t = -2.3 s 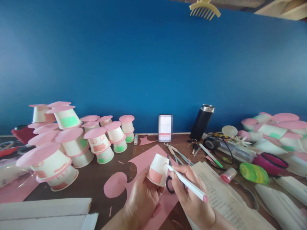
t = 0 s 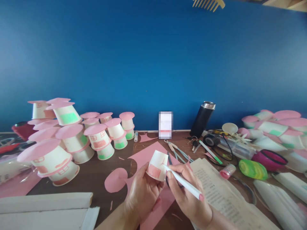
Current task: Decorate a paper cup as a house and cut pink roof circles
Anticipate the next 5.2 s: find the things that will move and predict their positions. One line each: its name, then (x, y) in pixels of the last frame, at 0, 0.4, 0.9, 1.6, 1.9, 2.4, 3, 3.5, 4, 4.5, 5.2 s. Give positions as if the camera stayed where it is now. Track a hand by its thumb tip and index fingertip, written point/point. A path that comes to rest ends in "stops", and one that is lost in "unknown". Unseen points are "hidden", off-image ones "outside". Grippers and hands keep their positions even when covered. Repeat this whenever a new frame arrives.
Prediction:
white marker with pink end: (184, 183) (183, 182) (189, 180) stops
right hand: (171, 175)/(168, 170) (170, 176)/(168, 171) (176, 172)/(174, 166) (175, 173)/(173, 168) stops

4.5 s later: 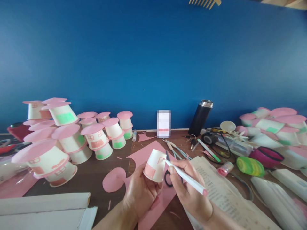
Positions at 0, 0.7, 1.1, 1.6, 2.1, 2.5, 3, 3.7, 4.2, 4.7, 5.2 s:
white marker with pink end: (186, 178) (186, 178) (185, 179) (185, 180) (184, 182) (184, 183) (183, 183) (181, 188) (181, 187) stops
right hand: (172, 171)/(171, 166) (171, 171)/(171, 167) (171, 172)/(171, 167) (171, 172)/(170, 168) (171, 173)/(169, 169) (169, 175)/(167, 170) (169, 176)/(168, 171) (167, 180)/(164, 176) (167, 179)/(165, 174) stops

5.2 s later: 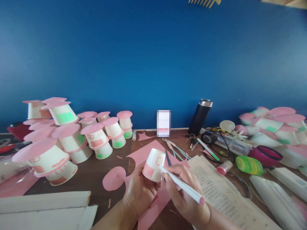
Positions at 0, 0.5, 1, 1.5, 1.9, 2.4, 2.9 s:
white marker with pink end: (182, 185) (183, 183) (184, 182) (183, 182) (183, 184) (186, 182) (185, 176)
right hand: (167, 176)/(166, 171) (167, 176)/(166, 172) (170, 175)/(168, 169) (169, 176)/(167, 171) (168, 177)/(167, 171) (172, 174)/(170, 167) (173, 170)/(172, 164)

